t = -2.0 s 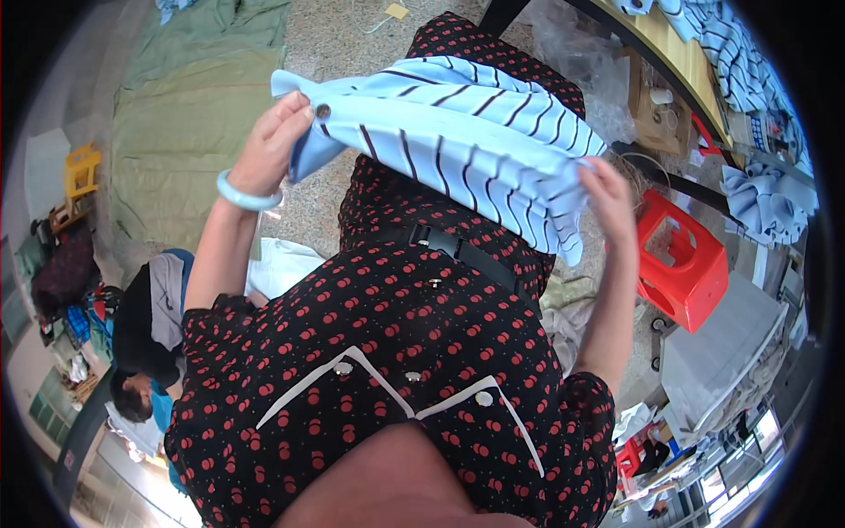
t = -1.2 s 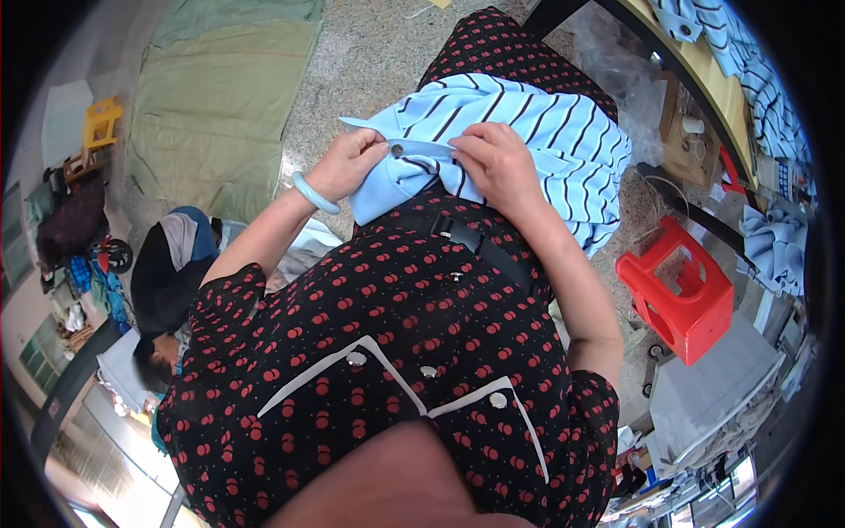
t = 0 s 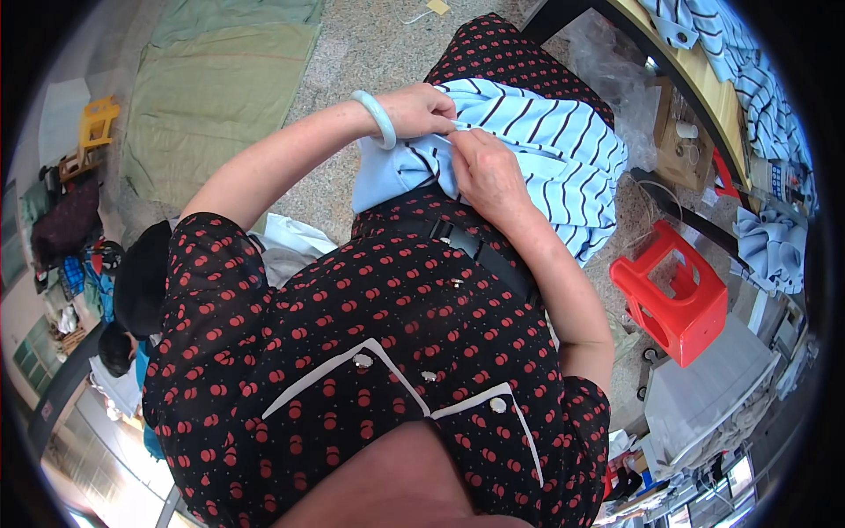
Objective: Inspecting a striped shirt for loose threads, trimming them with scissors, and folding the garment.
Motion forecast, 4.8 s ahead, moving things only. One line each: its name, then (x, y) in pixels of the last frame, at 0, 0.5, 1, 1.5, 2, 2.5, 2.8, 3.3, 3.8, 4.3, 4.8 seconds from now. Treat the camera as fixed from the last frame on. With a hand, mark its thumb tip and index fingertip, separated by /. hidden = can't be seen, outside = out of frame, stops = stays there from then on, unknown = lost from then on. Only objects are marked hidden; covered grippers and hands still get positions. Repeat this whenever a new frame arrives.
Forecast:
left hand: (451, 131)/(445, 130) (457, 134)/(447, 132) (460, 127)/(449, 127) (448, 136)/(444, 130) (443, 129)/(441, 125) (446, 141)/(438, 138) (480, 159)/(474, 146) (483, 144)/(478, 139) (491, 144)/(477, 145) (490, 145)/(476, 141) (479, 144)/(471, 140)
right hand: (457, 151)/(457, 146) (465, 146)/(466, 138) (470, 143)/(468, 130) (471, 148)/(470, 142) (464, 141)/(463, 132) (492, 170)/(498, 161) (490, 175)/(493, 169) (491, 162)/(492, 154) (497, 158)/(497, 149) stops

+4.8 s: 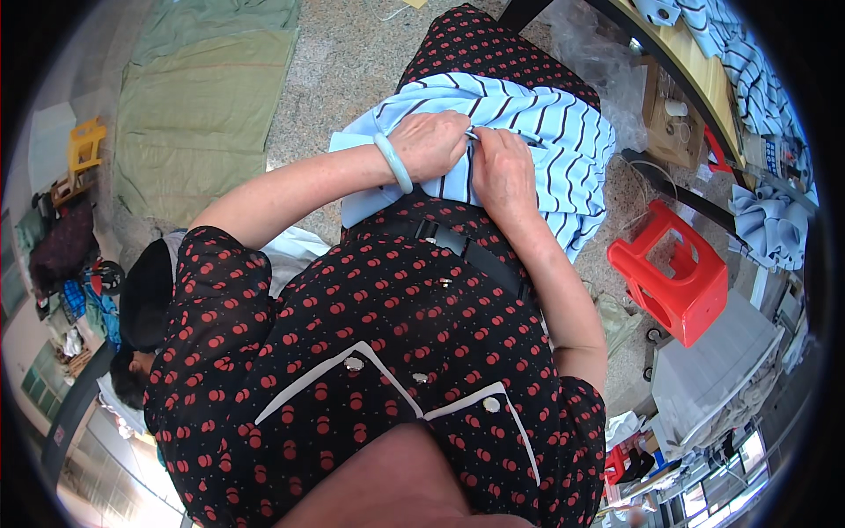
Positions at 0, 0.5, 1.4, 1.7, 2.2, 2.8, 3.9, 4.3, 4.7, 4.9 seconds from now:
light blue striped shirt: (495, 124) (496, 123) (509, 135) (512, 136) (515, 136) (511, 131) (507, 129) (502, 139) (519, 140) (522, 149)
left hand: (460, 139)/(452, 136) (456, 138)/(455, 134) (496, 153)/(486, 143) (489, 157)/(487, 148) (497, 161)/(495, 155) (506, 141)/(496, 146) (488, 143)/(488, 140) (472, 150)/(476, 142) (514, 159)/(508, 148) (520, 166)/(516, 162)
right hand: (479, 147)/(480, 137) (483, 145)/(480, 136) (499, 174)/(501, 162) (500, 168)/(501, 160) (515, 167)/(513, 158) (515, 155)/(519, 142) (513, 154)/(511, 145) (517, 166)/(518, 157) (531, 176)/(533, 172) (534, 183)/(536, 177)

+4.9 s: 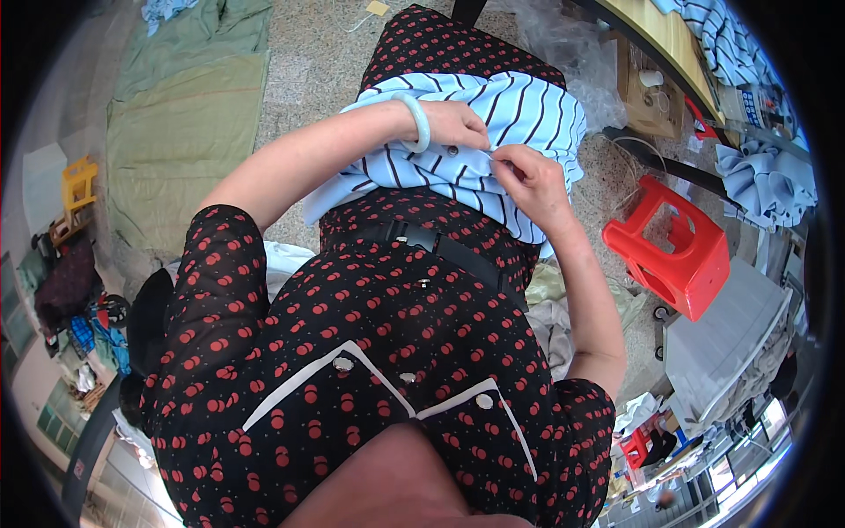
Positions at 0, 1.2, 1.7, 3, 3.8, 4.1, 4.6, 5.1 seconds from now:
light blue striped shirt: (482, 139) (492, 120) (489, 116) (514, 122) (488, 111) (467, 115) (466, 118) (469, 123)
left hand: (483, 157)/(481, 154) (482, 178)/(486, 169) (494, 160)/(488, 155) (469, 155)/(459, 149) (476, 146)/(476, 139) (475, 145)/(472, 139) (478, 147)/(480, 144) (482, 154)/(483, 155)
right hand: (498, 171)/(499, 165) (492, 187)/(493, 182) (502, 176)/(500, 167) (486, 162)/(485, 156) (500, 152)/(493, 140) (500, 148)/(491, 133) (500, 149)/(496, 140) (501, 161)/(490, 153)

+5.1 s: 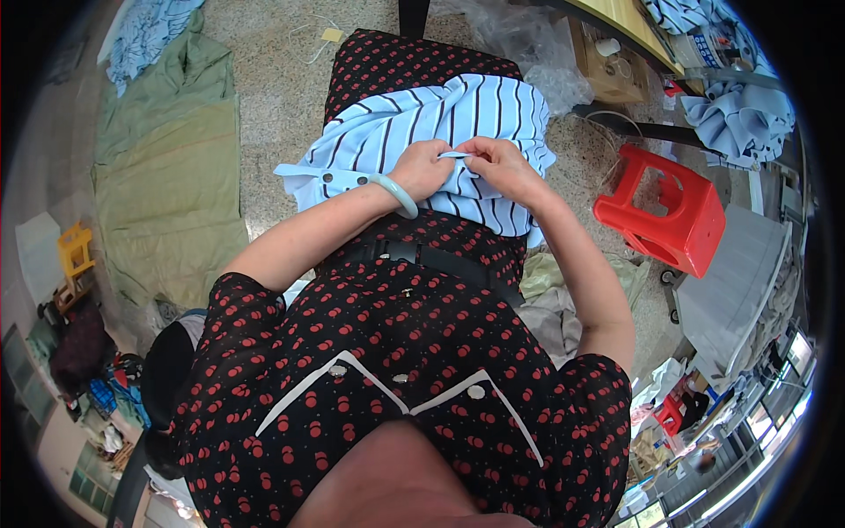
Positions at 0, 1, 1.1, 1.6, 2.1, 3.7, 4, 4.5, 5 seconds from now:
right hand: (470, 163)/(459, 157) (473, 165)/(463, 157) (473, 163)/(464, 153) (471, 165)/(465, 159) (470, 169)/(463, 164) (543, 4)/(538, 12) outside outside outside

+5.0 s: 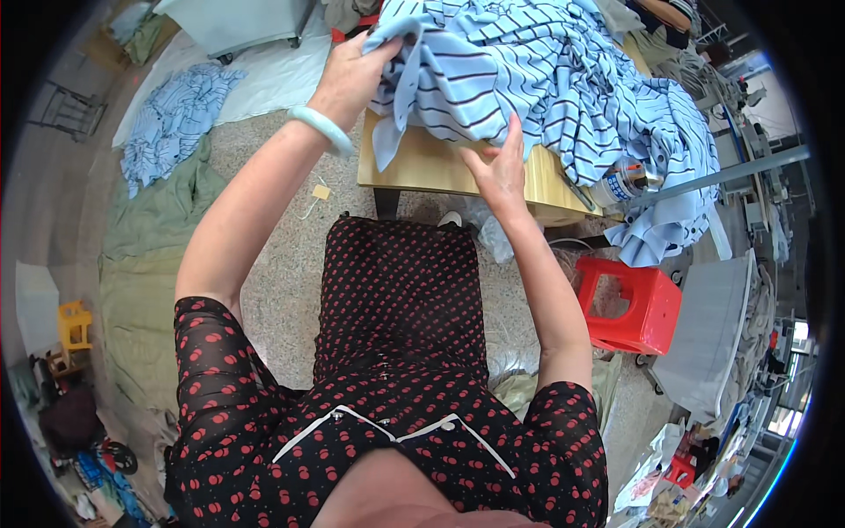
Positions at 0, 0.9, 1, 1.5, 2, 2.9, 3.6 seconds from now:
light blue striped shirt: (449, 86) (440, 97) (444, 105) (429, 162) (423, 156) (379, 178) (313, 143)
left hand: (401, 45)/(410, 48) (343, 39)/(345, 31) (340, 56)/(337, 63) (401, 133)/(409, 115) (419, 94)/(433, 81) (436, 187)/(441, 169) (423, 158)/(425, 140)
right hand: (464, 153)/(513, 120) (573, 44)/(555, 33) (566, 76)/(548, 67) (447, 377)/(455, 356) (534, 395)/(535, 371) (265, 349)/(262, 330) (478, 106)/(517, 56)

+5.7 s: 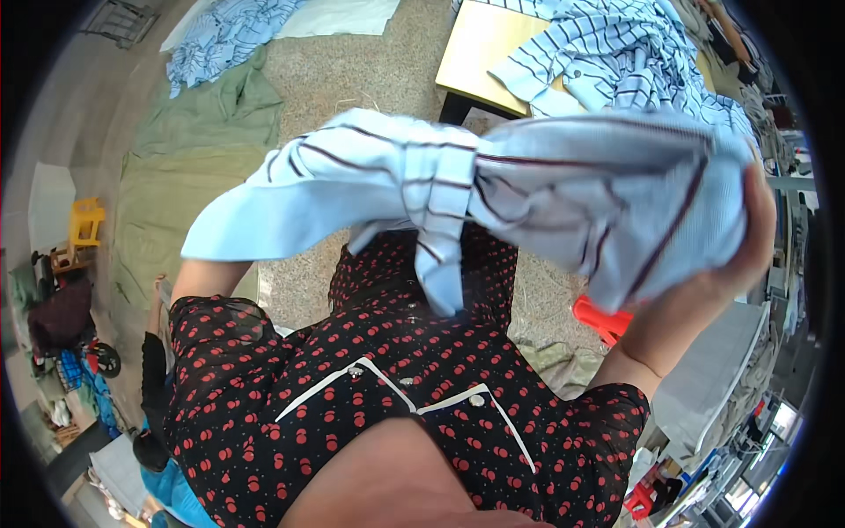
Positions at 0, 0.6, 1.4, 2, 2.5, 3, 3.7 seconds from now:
light blue striped shirt: (456, 185) (435, 199) (444, 184) (434, 187) (458, 196) (430, 227) (421, 247)
left hand: (321, 94)/(315, 81) (435, 190)/(430, 165) (452, 174)/(477, 167) (462, 166)/(474, 164) (441, 197)/(443, 197) (432, 190)/(435, 184) (458, 192)/(462, 178)
right hand: (743, 185)/(746, 145) (553, 214)/(561, 197) (546, 176)/(537, 142) (455, 192)/(470, 147) (437, 225)/(438, 178) (342, 326)/(295, 286) (298, 416)/(250, 352)

